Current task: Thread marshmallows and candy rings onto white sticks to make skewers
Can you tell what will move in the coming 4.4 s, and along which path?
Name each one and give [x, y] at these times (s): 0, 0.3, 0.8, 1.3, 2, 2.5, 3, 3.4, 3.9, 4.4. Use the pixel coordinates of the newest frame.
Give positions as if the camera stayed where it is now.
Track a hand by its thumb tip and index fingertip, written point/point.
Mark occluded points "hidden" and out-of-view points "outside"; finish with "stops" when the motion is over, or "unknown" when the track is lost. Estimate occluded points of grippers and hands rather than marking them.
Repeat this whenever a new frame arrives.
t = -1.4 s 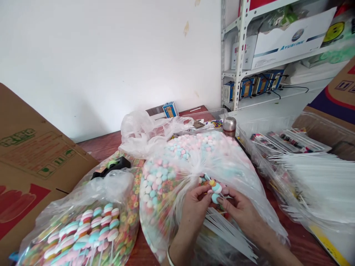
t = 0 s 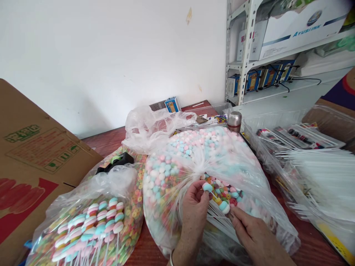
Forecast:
candy skewer on white stick: [223, 205] [221, 207] [219, 205] [218, 194] [217, 208] [236, 198] [232, 197] [228, 197] [231, 204] [234, 204]
blue and white marshmallow: [207, 188] [210, 189] [212, 190] [211, 187] [223, 191] [231, 193] [227, 193] [223, 193] [225, 200] [229, 200]
left hand: [210, 189]/[208, 184] [212, 192]/[211, 185] [214, 195]/[214, 189] [206, 193]/[206, 185] [212, 192]/[221, 199] [214, 184]/[217, 184] [213, 184]/[217, 184] [215, 186]/[221, 188] [214, 192]/[223, 196] [209, 185]/[214, 185]
right hand: [230, 216]/[229, 227] [224, 216]/[225, 231] [222, 213]/[219, 227] [223, 200]/[223, 211] [225, 217]/[217, 216] [258, 210]/[247, 211] unknown

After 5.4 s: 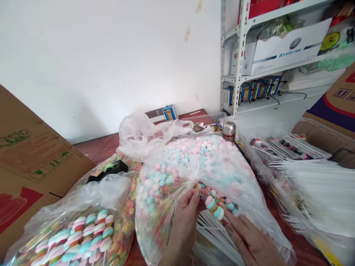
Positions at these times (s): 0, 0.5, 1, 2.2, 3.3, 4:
candy skewer on white stick: [216, 209] [206, 225] [220, 202] [231, 203] [225, 226] [220, 224]
blue and white marshmallow: [211, 205] [206, 219] [219, 197] [230, 198] [222, 219] [218, 216]
pink and white marshmallow: hidden hidden hidden [223, 212] [204, 196] [207, 198]
left hand: [199, 190]/[209, 195] [198, 199]/[207, 205] [206, 197]/[211, 191] [227, 208]/[229, 205] [210, 201]/[205, 190] [211, 203]/[210, 193]

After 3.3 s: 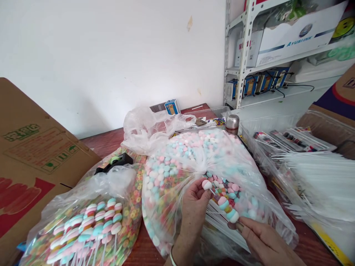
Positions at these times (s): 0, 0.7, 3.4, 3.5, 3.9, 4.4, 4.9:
candy skewer on white stick: [228, 210] [223, 209] [44, 247] stops
candy skewer on white stick: hidden hidden hidden hidden [220, 227] [239, 200] [225, 181]
right hand: [233, 224]/[231, 238] [228, 221]/[220, 233] [223, 212]/[220, 215] [228, 213]/[224, 215] unknown

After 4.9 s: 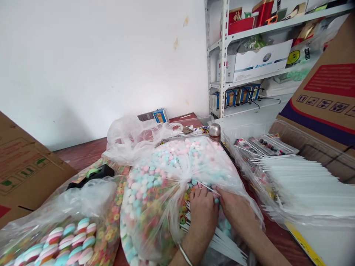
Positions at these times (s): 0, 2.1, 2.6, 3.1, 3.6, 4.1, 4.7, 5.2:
candy skewer on white stick: [210, 189] hidden hidden [209, 222] [224, 216] [221, 216] [215, 215] [215, 218]
blue and pink marshmallow: hidden [194, 208] [197, 211] [201, 213] [224, 217] [222, 216] [216, 216] [216, 219]
left hand: [214, 202]/[217, 197] [197, 212]/[193, 206] [201, 216]/[197, 208] [204, 220]/[203, 211] [193, 210]/[199, 206] [204, 207]/[207, 209] [201, 200]/[197, 196] [199, 200]/[198, 198]

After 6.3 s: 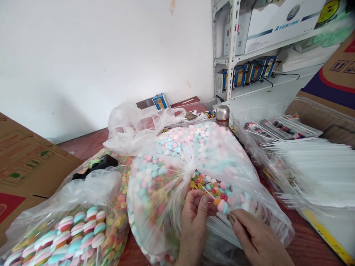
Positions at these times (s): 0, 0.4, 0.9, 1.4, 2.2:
candy skewer on white stick: [222, 206] [217, 190] [210, 173] [213, 181] [233, 192]
blue and pink marshmallow: [223, 207] [219, 191] [211, 173] [214, 181] [234, 193]
orange candy ring: [217, 201] [213, 187] [206, 171] [208, 178] [232, 186]
left hand: [206, 197]/[208, 198] [197, 189]/[201, 181] [202, 172]/[205, 166] [202, 175]/[205, 177] [213, 194]/[214, 197]
right hand: [233, 221]/[230, 229] [227, 198]/[222, 202] [217, 175]/[211, 173] [220, 186]/[217, 186] [222, 201]/[219, 186]

